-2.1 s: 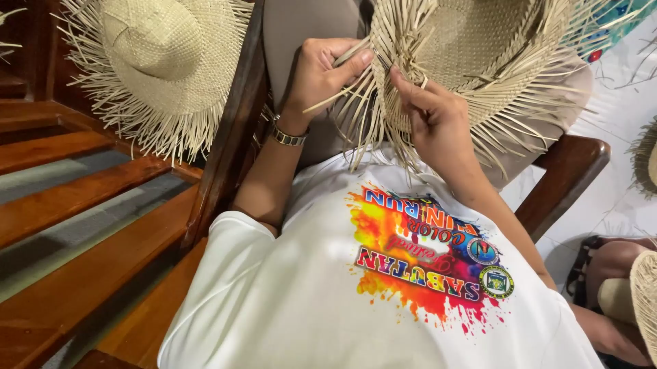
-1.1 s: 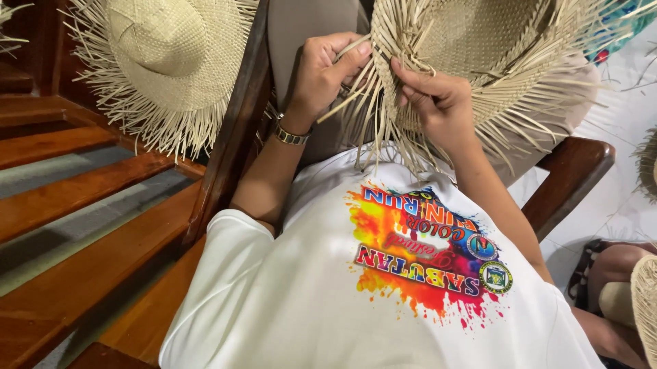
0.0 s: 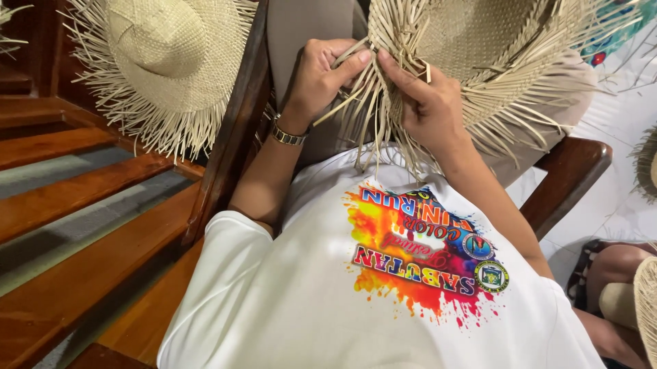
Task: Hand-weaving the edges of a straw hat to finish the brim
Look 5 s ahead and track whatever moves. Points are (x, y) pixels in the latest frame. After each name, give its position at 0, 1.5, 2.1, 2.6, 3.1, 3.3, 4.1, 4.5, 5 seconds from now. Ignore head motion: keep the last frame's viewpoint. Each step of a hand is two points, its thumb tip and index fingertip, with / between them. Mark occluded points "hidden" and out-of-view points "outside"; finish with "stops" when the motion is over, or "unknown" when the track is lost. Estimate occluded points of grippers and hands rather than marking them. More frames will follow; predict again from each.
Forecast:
unfinished woven straw hat: (472, 53) (499, 57) (501, 60) (498, 58) (486, 59) stops
left hand: (370, 52)/(343, 80) (396, 46)/(393, 49) (406, 40)/(401, 46) (394, 43)/(413, 34) (388, 44)/(390, 41) (378, 45)/(384, 49) (409, 57)/(398, 56) (406, 65)/(406, 59) (402, 61)/(406, 53)
right hand: (413, 87)/(385, 59) (421, 82)/(433, 50) (420, 85)/(429, 56) (421, 86)/(427, 58) (411, 91)/(437, 75) (411, 96)/(433, 80) (418, 90)/(432, 90) (416, 98)/(427, 102) (427, 112)/(429, 120)

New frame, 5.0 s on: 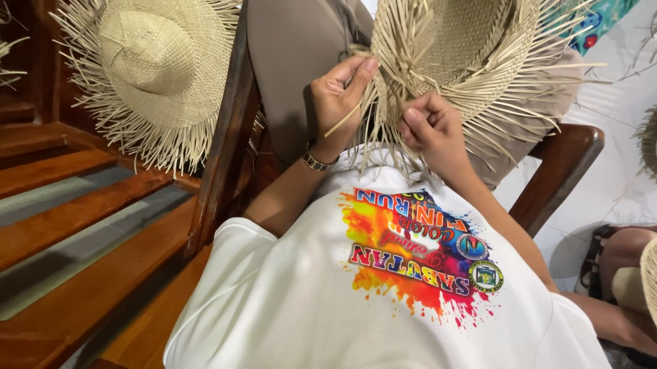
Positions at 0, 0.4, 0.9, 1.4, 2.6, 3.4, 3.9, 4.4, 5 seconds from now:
thin weaving pick: hidden hidden hidden hidden (397, 87) (395, 85) (392, 82) (390, 78) (391, 75)
left hand: (372, 64)/(377, 56) (366, 57)/(364, 46) (367, 56)/(364, 45) (368, 71)/(361, 48) (374, 78)/(373, 54) (376, 76)/(378, 56) (371, 69)/(373, 53) (366, 66)/(369, 54) (376, 69)/(381, 61)
right hand: (405, 112)/(407, 119) (419, 135)/(417, 136) (419, 134)/(429, 127) (428, 99)/(433, 80) (411, 112)/(408, 93) (405, 113)/(405, 91) (411, 109)/(404, 94) (405, 105)/(400, 87) (416, 100)/(404, 87)

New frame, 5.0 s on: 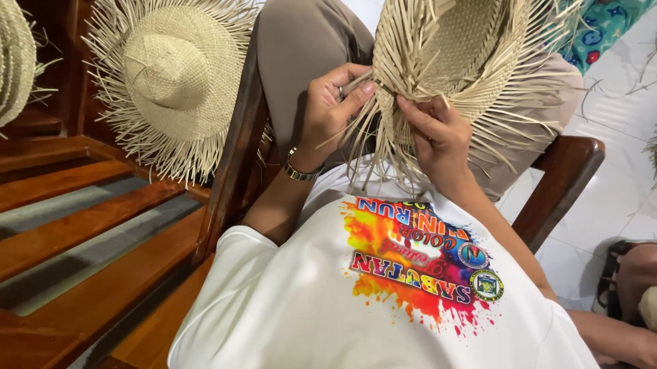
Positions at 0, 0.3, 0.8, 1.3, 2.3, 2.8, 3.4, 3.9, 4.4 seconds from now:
left hand: (374, 86)/(379, 78) (381, 93)/(381, 84) (347, 75)/(355, 72) (393, 78)/(398, 67) (374, 78)/(371, 87) (372, 86)/(386, 87) (381, 77)/(381, 83) (373, 75)/(371, 84) (374, 77)/(372, 85)
right hand: (414, 114)/(402, 102) (398, 114)/(399, 100) (409, 113)/(412, 99) (414, 120)/(419, 103) (408, 117)/(413, 100) (409, 121)/(413, 101) (408, 117)/(414, 98) (417, 114)/(420, 92) (418, 113)/(421, 91)

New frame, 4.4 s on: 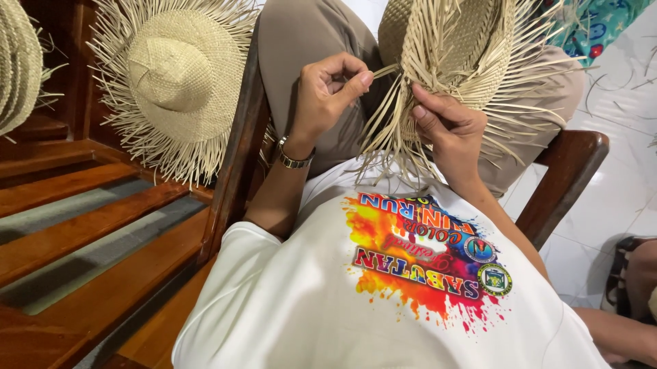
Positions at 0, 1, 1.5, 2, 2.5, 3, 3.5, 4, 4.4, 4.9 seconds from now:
left hand: (370, 74)/(368, 83) (374, 76)/(373, 82) (370, 70)/(371, 78) (372, 73)/(371, 80) (373, 74)/(374, 81) (373, 72)/(374, 79) (382, 72)/(381, 76) (378, 85)/(400, 81) (375, 76)/(391, 66) (363, 74)/(364, 77)
right hand: (415, 110)/(418, 88) (415, 108)/(418, 85) (417, 109)/(418, 88) (415, 108)/(418, 88) (417, 109)/(420, 87) (417, 108)/(420, 88) (406, 112)/(410, 90) (404, 110)/(404, 95) (409, 110)/(403, 98) (399, 116)/(392, 101)

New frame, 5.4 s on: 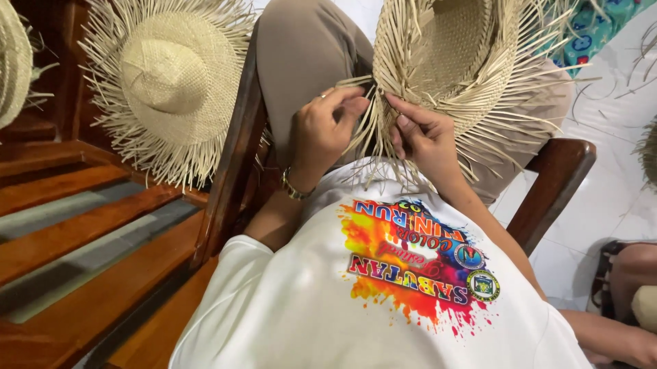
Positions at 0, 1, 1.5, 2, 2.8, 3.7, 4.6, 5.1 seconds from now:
unfinished woven straw hat: (452, 68) (448, 68) (445, 69) (443, 71) (456, 84) (447, 85) (447, 83) (446, 79)
thin weaving pick: hidden hidden hidden (432, 140) (437, 107) (383, 103) (376, 99) (372, 92)
left hand: (369, 101)/(362, 94) (363, 82)/(361, 71) (363, 80)/(360, 70) (358, 81)/(362, 83) (368, 86)/(369, 85) (362, 85)/(368, 88) (359, 82)/(361, 90) (358, 81)/(360, 90)
right hand: (400, 119)/(389, 98) (423, 154)/(408, 132) (424, 154)/(415, 133) (428, 133)/(440, 118) (427, 121)/(425, 104) (405, 135)/(386, 109) (379, 128)/(380, 105) (392, 117)/(379, 100)

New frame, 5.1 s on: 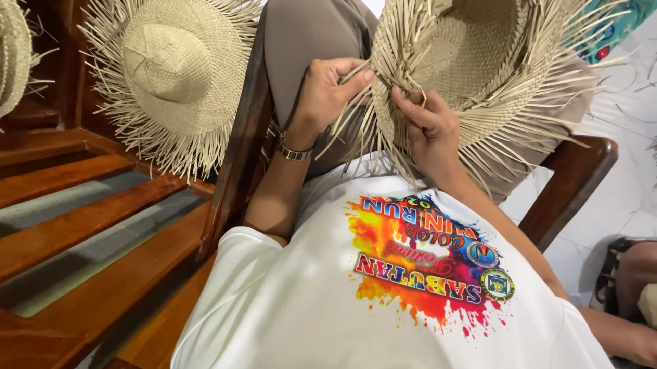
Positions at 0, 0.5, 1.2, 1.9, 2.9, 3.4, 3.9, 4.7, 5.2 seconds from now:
unfinished woven straw hat: (468, 72) (468, 69) (468, 72) (472, 57) (498, 68) (482, 88) (482, 87) (487, 76) (476, 60)
left hand: (374, 73)/(376, 82) (372, 71)/(376, 79) (371, 73)/(361, 93) (369, 81)/(377, 82) (392, 86)/(394, 86) (397, 86)/(395, 85) (398, 85)/(396, 83) (388, 84)/(404, 78) (378, 65)/(387, 63)
right hand: (407, 111)/(395, 93) (405, 113)/(390, 88) (402, 105)/(392, 89) (397, 100)/(392, 79) (418, 117)/(420, 95) (418, 115)/(420, 97) (418, 116)/(420, 96) (418, 116)/(417, 98) (409, 102)/(408, 88)

